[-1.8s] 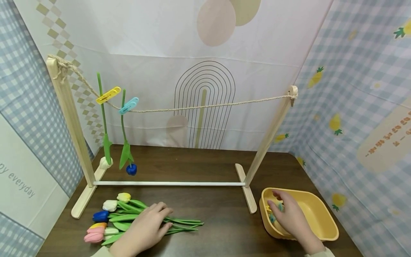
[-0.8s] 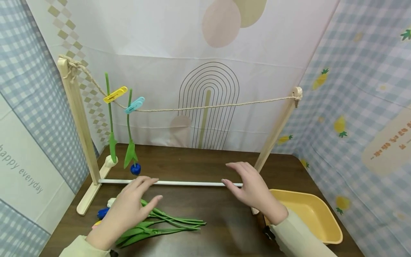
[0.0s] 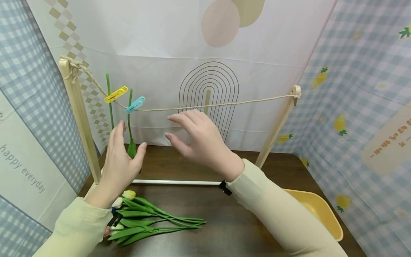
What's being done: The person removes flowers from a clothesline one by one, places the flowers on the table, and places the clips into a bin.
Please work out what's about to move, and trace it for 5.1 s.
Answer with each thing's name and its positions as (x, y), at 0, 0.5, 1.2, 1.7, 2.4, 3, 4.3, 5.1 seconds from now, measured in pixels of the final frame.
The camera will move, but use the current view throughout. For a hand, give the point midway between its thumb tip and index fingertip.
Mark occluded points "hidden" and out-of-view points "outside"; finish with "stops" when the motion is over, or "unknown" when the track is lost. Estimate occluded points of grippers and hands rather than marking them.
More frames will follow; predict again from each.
blue tulip: (132, 141) (134, 142) (131, 145) (131, 148) (125, 152) (139, 170) (129, 214) (132, 214)
light blue clothespin: (136, 105) (136, 105) (131, 111) (131, 108) (163, 123) (202, 148) (282, 198) (282, 209)
left hand: (136, 133) (137, 130) (131, 133) (131, 135) (133, 145) (146, 169) (159, 214) (165, 225)
right hand: (170, 127) (143, 102) (137, 107) (140, 108) (169, 124) (207, 149) (284, 200) (285, 211)

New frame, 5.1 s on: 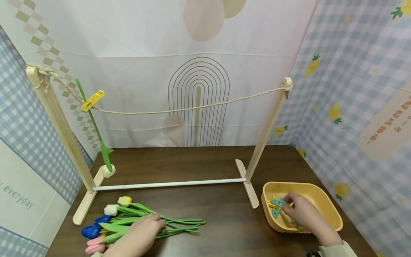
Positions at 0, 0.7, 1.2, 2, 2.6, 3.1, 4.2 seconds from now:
left hand: (162, 230) (165, 227) (164, 227) (166, 223) (166, 214) (149, 188) (99, 123)
right hand: (284, 205) (284, 207) (284, 207) (276, 197) (253, 187) (219, 176) (110, 110)

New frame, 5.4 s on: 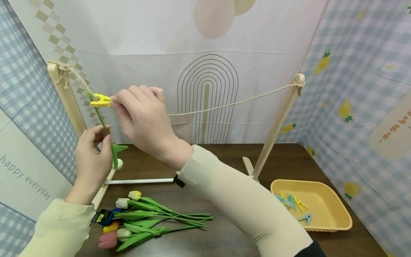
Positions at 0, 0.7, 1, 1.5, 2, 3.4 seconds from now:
white tulip: (107, 134) (120, 166) (123, 174) (130, 183) (137, 186) (147, 213)
yellow clothespin: (102, 101) (175, 150) (206, 156) (243, 168) (281, 174) (304, 191)
left hand: (111, 131) (125, 161) (135, 167) (145, 180) (154, 184) (171, 217)
right hand: (116, 104) (183, 152) (213, 157) (249, 167) (285, 173) (308, 189)

